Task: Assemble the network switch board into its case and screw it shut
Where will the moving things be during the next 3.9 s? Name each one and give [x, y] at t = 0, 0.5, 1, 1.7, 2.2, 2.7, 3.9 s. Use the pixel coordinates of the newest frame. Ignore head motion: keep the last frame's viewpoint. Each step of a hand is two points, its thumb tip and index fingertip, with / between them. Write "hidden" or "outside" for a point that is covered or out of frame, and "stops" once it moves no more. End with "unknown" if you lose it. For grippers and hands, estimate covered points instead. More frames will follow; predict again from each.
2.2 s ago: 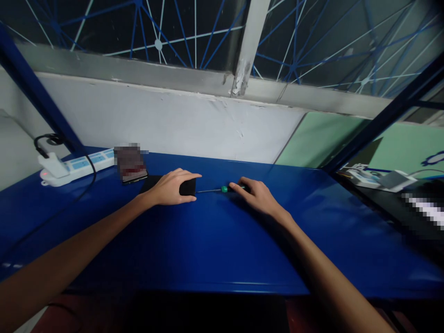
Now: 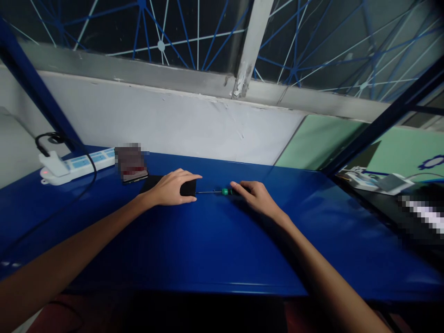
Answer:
black network switch case: [173, 187] [172, 187] [169, 187] [173, 196] [175, 196] [186, 202] [184, 203]
green and black screwdriver: [227, 191] [240, 179] [243, 183] [242, 183] [244, 181] [241, 181] [235, 185]
tiny metal screw: hidden [215, 192] [215, 192] [215, 192] [215, 192] [215, 192] [204, 191]
left hand: [196, 199]/[202, 177] [193, 200]/[200, 174] [175, 197]/[189, 178] [187, 193]/[189, 165] [159, 192]/[193, 184] [185, 212]/[190, 190] [205, 194]/[204, 195]
right hand: [232, 184]/[241, 197] [242, 179]/[249, 180] [248, 180]/[253, 181] [247, 180]/[253, 181] [248, 178]/[254, 180] [246, 176]/[253, 179] [239, 182]/[245, 184]

